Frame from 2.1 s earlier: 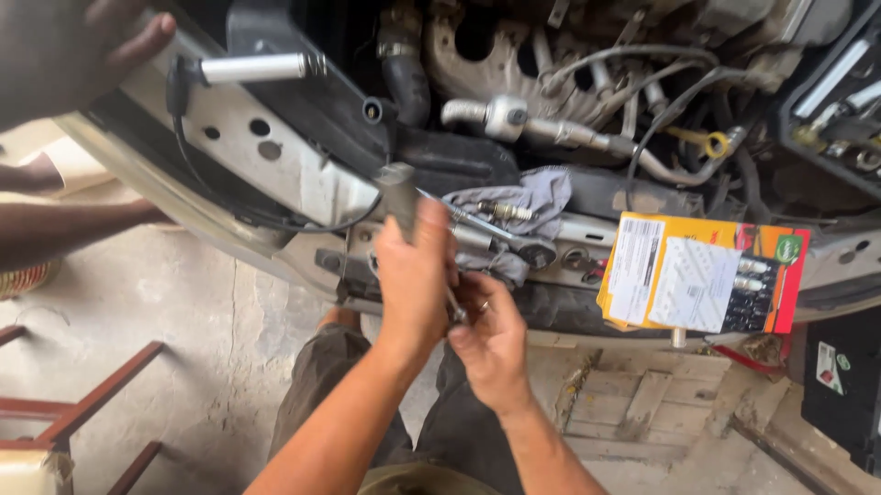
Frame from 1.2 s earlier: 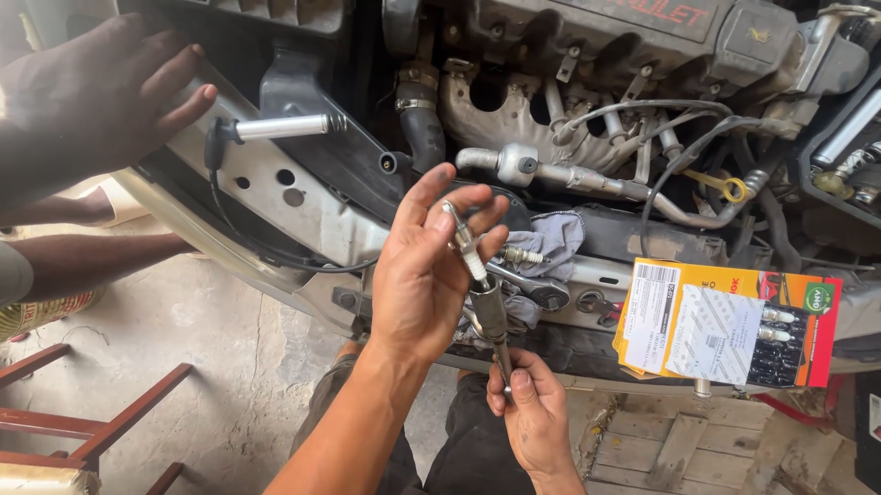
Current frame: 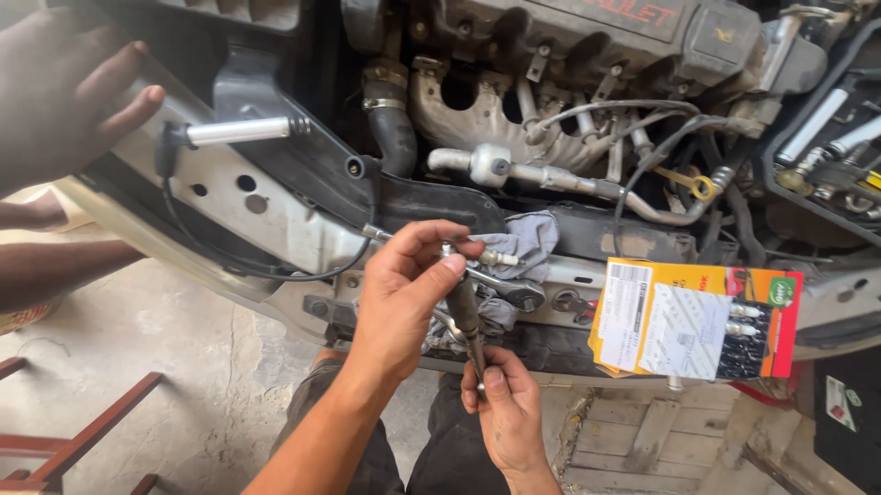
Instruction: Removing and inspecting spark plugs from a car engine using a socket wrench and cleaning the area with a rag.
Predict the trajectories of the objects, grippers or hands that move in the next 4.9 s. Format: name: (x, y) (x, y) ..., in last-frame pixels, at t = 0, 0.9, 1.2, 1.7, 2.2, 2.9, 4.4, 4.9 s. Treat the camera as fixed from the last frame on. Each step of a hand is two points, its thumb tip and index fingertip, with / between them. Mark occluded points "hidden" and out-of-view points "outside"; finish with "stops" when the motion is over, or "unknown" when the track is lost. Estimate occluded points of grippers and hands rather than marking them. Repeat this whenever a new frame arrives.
spark plug socket with extension bar: (468, 326) (454, 301) (431, 300) (428, 361) (454, 371) (446, 360) (450, 302) (444, 300)
shiny spark plug: (450, 256) (450, 227) (418, 227) (408, 316) (398, 358) (385, 354) (391, 290) (392, 293)
left hand: (460, 260)/(463, 237) (451, 213)/(456, 208) (422, 216)/(425, 208) (406, 321)/(416, 311) (401, 367)/(402, 352) (395, 367)/(393, 349) (410, 303)/(383, 271) (403, 310)/(366, 273)
right hand: (489, 371)/(473, 357) (467, 363)/(462, 340) (450, 374)/(445, 339) (448, 432)/(447, 396) (481, 397)/(485, 380) (468, 371)/(473, 362) (474, 321)/(476, 316) (466, 342)/(471, 335)

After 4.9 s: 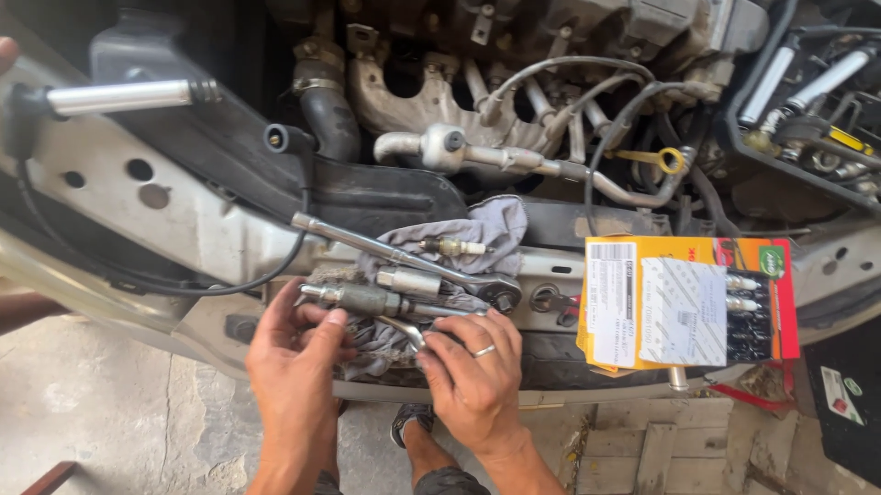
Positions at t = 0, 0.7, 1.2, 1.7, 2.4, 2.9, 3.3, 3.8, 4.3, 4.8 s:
yellow and black screwdriver: (851, 140) (851, 140) (851, 140) (851, 140) (851, 140) (851, 140) (820, 131) (831, 112) (693, 219) (516, 356)
left hand: (339, 316)/(293, 279) (345, 314)/(342, 272) (381, 323)/(368, 288) (637, 340)/(580, 278) (552, 325)/(547, 312) (631, 400)/(617, 379) (496, 396)/(494, 373) (585, 405)/(590, 376) (596, 484)/(593, 468) (414, 431)/(385, 399)
right hand: (421, 347)/(427, 340) (467, 325)/(459, 309) (534, 387)/(536, 370) (821, 376)/(842, 368) (863, 349)/(858, 344) outside (839, 143)/(848, 120) (853, 130)/(872, 100) unknown

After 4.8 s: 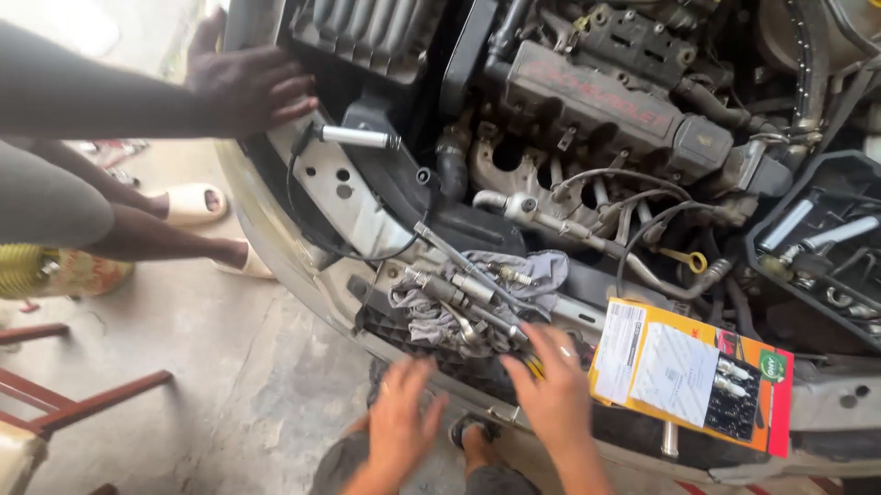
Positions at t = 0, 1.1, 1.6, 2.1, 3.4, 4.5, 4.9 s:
yellow and black screwdriver: (534, 367) (479, 325) (478, 320) (476, 316) (483, 324) (503, 363) outside
large blue-grey rag: (475, 300) (475, 300) (452, 325) (413, 342) (455, 327) (423, 312) (423, 312)
short chrome ratchet wrench: (458, 320) (458, 320) (451, 346) (445, 368) (463, 347) (463, 347) hidden
left hand: (446, 404)/(434, 371) (434, 384)/(422, 367) (420, 374)/(414, 390) (352, 475)/(368, 420) (415, 348)/(409, 350) (389, 322)/(376, 292) (536, 372)/(525, 330)
right hand: (505, 365)/(521, 328) (461, 325)/(477, 285) (464, 319)/(484, 283) (465, 321)/(483, 280) (463, 323)/(485, 280) (478, 345)/(517, 317) (722, 485)/(706, 492)

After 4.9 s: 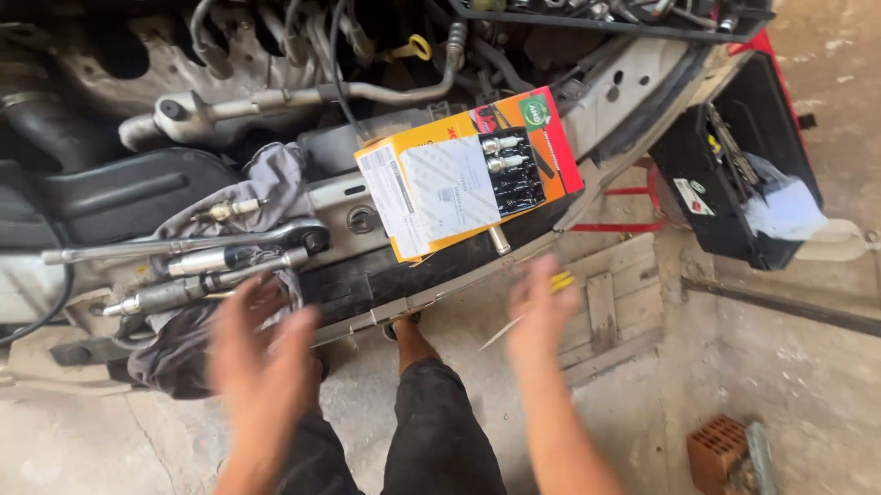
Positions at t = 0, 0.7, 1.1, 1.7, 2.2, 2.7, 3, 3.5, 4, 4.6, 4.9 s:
yellow and black screwdriver: (556, 285) (577, 165) (637, 221) (680, 271) (735, 269) (775, 201) (663, 140) (757, 150) outside (877, 325) (631, 449)
small stained white rag: hidden hidden hidden hidden hidden hidden hidden hidden (843, 119) (741, 315) (492, 431)
left hand: (299, 316)/(259, 281) (428, 199)/(400, 178) (378, 259)/(348, 244) (594, 305)/(587, 292) (731, 206)/(752, 180) (717, 211)/(736, 185) (730, 211)/(734, 200) (674, 278)/(674, 260) (699, 263)/(692, 245) (681, 268)/(691, 258) (497, 419)/(475, 471)
right hand: (541, 256)/(534, 268) (552, 155)/(555, 143) (623, 206)/(615, 195) (673, 265)/(671, 254) (728, 263)/(723, 248) (761, 191)/(763, 187) (680, 148)/(662, 143) (647, 147)/(666, 148) outside (874, 362)/(828, 331) outside/(564, 334)

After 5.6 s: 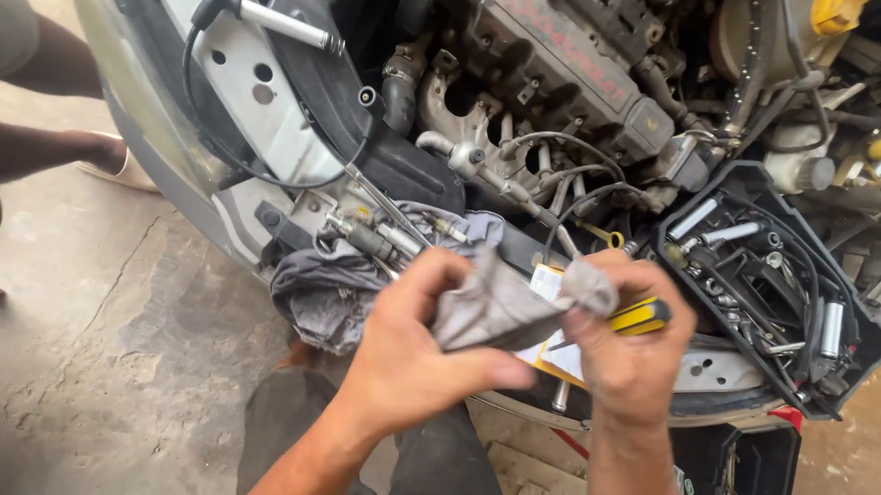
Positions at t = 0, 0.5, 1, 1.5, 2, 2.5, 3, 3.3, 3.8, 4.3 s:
yellow and black screwdriver: (630, 319) (611, 169) (549, 233) (531, 244) (504, 128) (467, 90) (472, 89) (506, 118) (532, 253) (546, 271)
small stained white rag: (502, 305) (488, 105) (433, 128) (477, 149) (467, 106) (444, 102) (443, 100) (463, 111) (467, 159) (489, 196)
left hand: (530, 376)/(473, 306) (418, 100)/(423, 130) (495, 158)/(497, 153) (468, 132)/(470, 86) (457, 169)/(447, 153) (430, 157)/(434, 152) (433, 160)/(434, 159) (480, 184)/(476, 183) (477, 229)/(450, 237) (482, 212)/(463, 217)
right hand: (567, 308)/(585, 287) (581, 134)/(593, 122) (527, 216)/(532, 211) (542, 222)/(525, 213) (496, 125)/(495, 103) (463, 93)/(467, 74) (475, 87)/(478, 84) (509, 114)/(508, 103) (542, 249)/(534, 228) (555, 273)/(548, 251)

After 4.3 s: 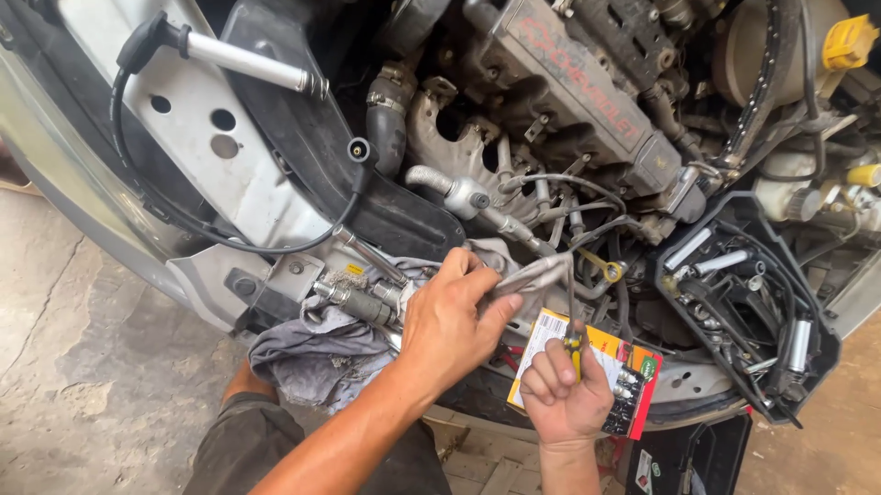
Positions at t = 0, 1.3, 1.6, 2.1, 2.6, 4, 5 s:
yellow and black screwdriver: (574, 346) (560, 228) (508, 214) (551, 197) hidden (455, 120) (459, 130)
small stained white rag: (520, 279) (482, 148) (443, 150) (489, 145) (441, 130) stops
left hand: (514, 299)/(490, 300) (431, 152)/(442, 134) (433, 182)/(444, 134) (500, 242)/(505, 222) (464, 214)/(459, 205) (439, 204)/(441, 194) (448, 195)/(455, 162)
right hand: (584, 349)/(576, 325) (571, 237)/(555, 213) (511, 216)/(499, 193) (555, 199)/(549, 173) (476, 150)/(471, 124) (444, 125)/(453, 132) (459, 132)/(454, 143)

